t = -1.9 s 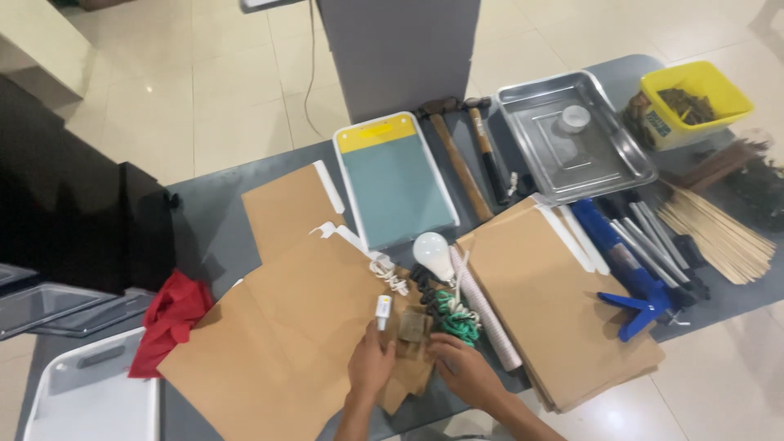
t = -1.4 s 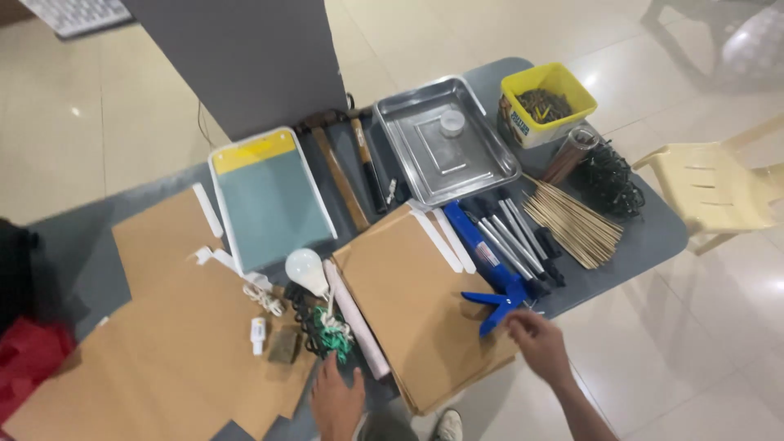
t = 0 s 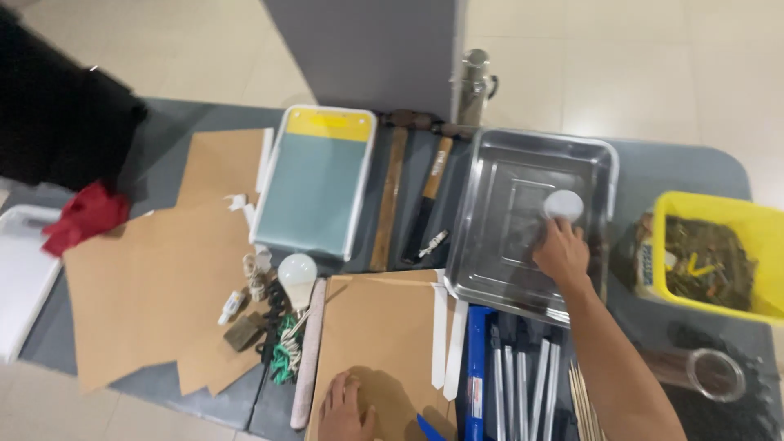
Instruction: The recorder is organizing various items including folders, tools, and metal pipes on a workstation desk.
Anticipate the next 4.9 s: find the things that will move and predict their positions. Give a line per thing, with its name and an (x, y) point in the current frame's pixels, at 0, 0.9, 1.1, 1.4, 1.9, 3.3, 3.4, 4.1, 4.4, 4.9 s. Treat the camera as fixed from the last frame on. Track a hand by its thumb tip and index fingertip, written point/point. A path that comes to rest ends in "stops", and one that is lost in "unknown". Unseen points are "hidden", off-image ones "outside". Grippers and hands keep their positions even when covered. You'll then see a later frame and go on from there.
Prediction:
small white light bulb: (562, 207) (318, 314) (261, 310) (257, 294) (294, 288) stops
brown folder with white tab: (202, 294) (202, 294) (202, 294) (202, 294) (202, 294) (218, 277) (221, 281) (248, 305) stops
left hand: (371, 411)/(356, 379) (219, 414)/(215, 399) (197, 408)/(194, 395) (180, 394)/(182, 382) (106, 345)/(83, 339) (181, 331)/(196, 314) (188, 330)/(200, 314) (170, 328)/(162, 314) (182, 339)/(164, 316) (178, 340)/(164, 314)
right hand: (541, 250)/(548, 223) (297, 316)/(295, 305) (240, 339)/(238, 333) (232, 320)/(232, 317) (188, 317)/(191, 305) (230, 353)/(242, 352) (224, 351)/(233, 354) (330, 257)/(340, 253) (350, 223)/(373, 221) (362, 233)/(383, 240)

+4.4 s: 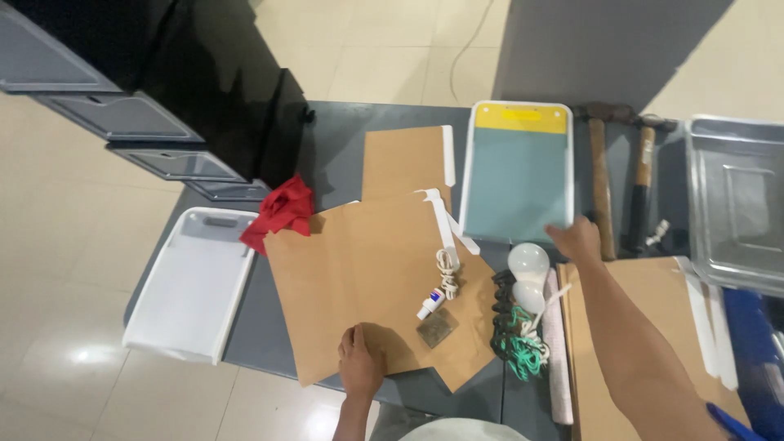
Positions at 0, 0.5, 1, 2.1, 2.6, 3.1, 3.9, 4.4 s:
brown folder with white tab: (386, 288) (386, 288) (386, 288) (396, 285) (379, 276) (324, 273) (407, 298) (605, 378)
left hand: (381, 351)/(358, 326) (378, 352)/(356, 324) (378, 349)/(356, 322) (377, 304)/(369, 299) (347, 305)/(350, 306) (278, 310)/(284, 297) (369, 297)/(374, 292) (526, 358)/(527, 331)
right hand: (548, 225)/(569, 223) (548, 236)/(568, 244) (561, 221)/(567, 228) (413, 326)/(444, 290) (427, 309)/(445, 281) (380, 322)/(388, 325) (486, 379)/(486, 363) outside

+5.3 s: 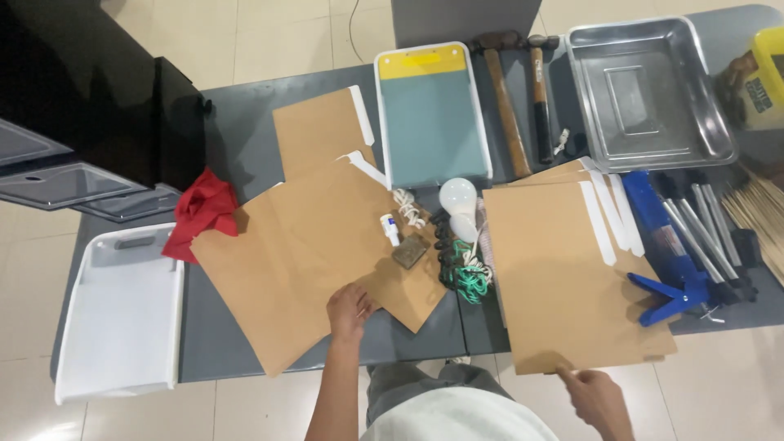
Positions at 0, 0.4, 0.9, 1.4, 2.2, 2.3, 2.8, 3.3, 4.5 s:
brown folder with white tab: (368, 245) (364, 248) (369, 241) (347, 231) (352, 220) (387, 231) (557, 265) (556, 271) (519, 270)
brown folder with white tab: hidden hidden hidden hidden hidden hidden (333, 248) (333, 248) (328, 278)
left hand: (354, 286)/(358, 284) (322, 247)/(303, 233) (312, 243)/(304, 239) (317, 244)/(318, 247) (336, 249)/(340, 259) (368, 250)/(374, 257) (405, 300)/(403, 295) (362, 310)/(373, 309) (249, 323)/(285, 316)
right hand: (557, 361)/(565, 387) (451, 324)/(449, 325) (422, 320)/(425, 323) (397, 311)/(395, 319) (441, 296)/(432, 285) (472, 300)/(465, 287) (585, 342)/(576, 340) (566, 362)/(560, 376) (382, 319)/(382, 321)

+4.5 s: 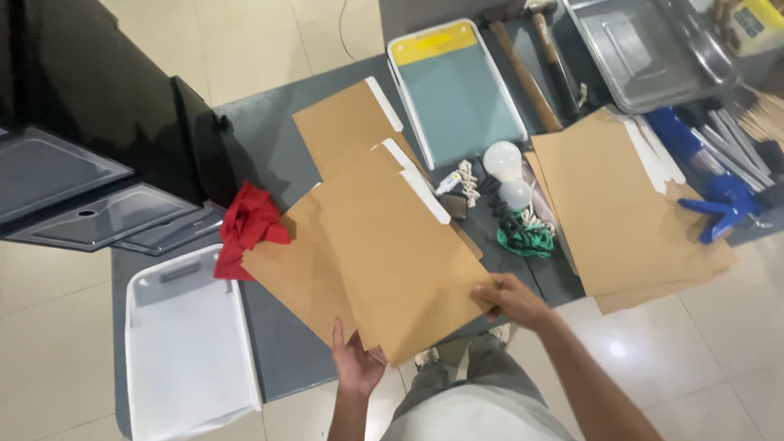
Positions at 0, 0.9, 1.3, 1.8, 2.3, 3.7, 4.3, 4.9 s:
brown folder with white tab: (402, 263) (593, 226) (619, 228) hidden hidden hidden hidden hidden
brown folder with white tab: hidden (385, 238) (536, 214) (612, 227) (615, 214) (615, 214) hidden hidden
brown folder with white tab: hidden hidden hidden (390, 237) (390, 237) (377, 261) (632, 206) (643, 209)
left hand: (340, 320)/(372, 307) (376, 296)/(362, 276) (499, 267)/(487, 249) (572, 257)/(563, 241) (547, 273)/(529, 255) (371, 314)/(370, 310) (560, 250)/(546, 221) (464, 268)/(447, 257)
right hand: (476, 289)/(471, 293) (693, 265)/(686, 252) (675, 282)/(678, 283) (679, 286)/(684, 280) (684, 281)/(700, 270) (452, 289)/(452, 286) (676, 260)/(671, 247) (684, 282)/(698, 269)

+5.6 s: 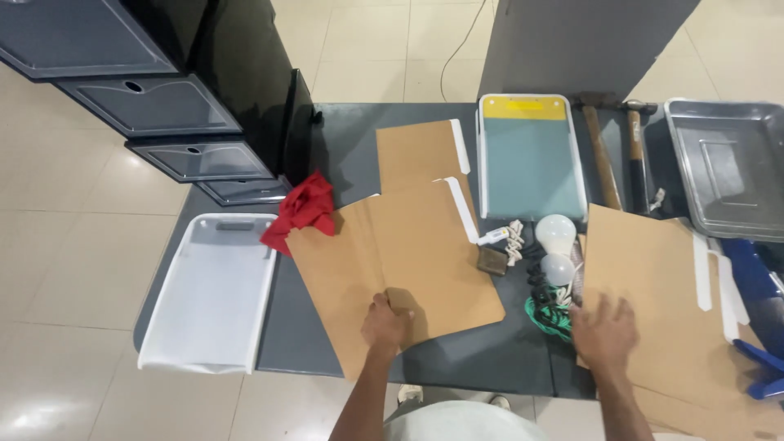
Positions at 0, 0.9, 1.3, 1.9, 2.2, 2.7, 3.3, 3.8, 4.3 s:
brown folder with white tab: (431, 263) (409, 259) (470, 251) (678, 321) (686, 328) (686, 328) hidden hidden hidden
brown folder with white tab: hidden hidden hidden (432, 255) (423, 253) (489, 236) (663, 325) (672, 330) (672, 330)
brown folder with white tab: hidden hidden hidden hidden hidden hidden (439, 254) (421, 269) (396, 291)
left hand: (411, 311)/(382, 297) (393, 298)/(393, 305) (417, 307)/(410, 303) (433, 313)/(382, 283) (404, 297)/(378, 291) (467, 283)/(457, 279) (491, 310)/(477, 292) (399, 322)/(363, 305) (350, 341)/(323, 318)
right hand: (571, 307)/(603, 294) (482, 312)/(488, 308) (535, 307)/(529, 291) (704, 413)/(681, 425) outside (697, 367)/(682, 380) (736, 410)/(739, 403) (611, 322)/(618, 313) (449, 343)/(453, 337)

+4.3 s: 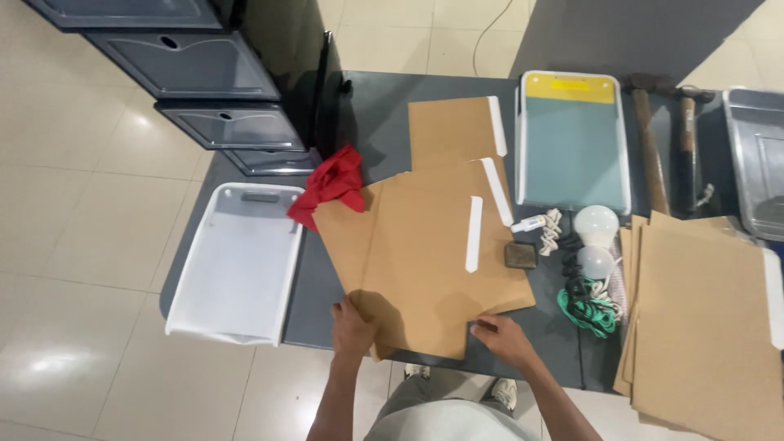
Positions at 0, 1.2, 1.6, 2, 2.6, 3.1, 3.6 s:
brown folder with white tab: (423, 272) (693, 318) (718, 327) (720, 332) (731, 329) (731, 329) hidden
brown folder with white tab: hidden (456, 238) (456, 238) (456, 238) (450, 240) (492, 203) (677, 304)
left hand: (373, 319)/(346, 295) (433, 282)/(395, 266) (448, 280)/(397, 276) (435, 286)/(395, 282) (408, 276)/(395, 271) (445, 262)/(439, 258) (490, 314)/(478, 287)
right hand: (475, 328)/(478, 321) (742, 399)/(749, 383) (760, 422)/(775, 412) (774, 430)/(777, 422) (709, 364)/(708, 356) (609, 340)/(601, 330) (719, 384)/(725, 373)

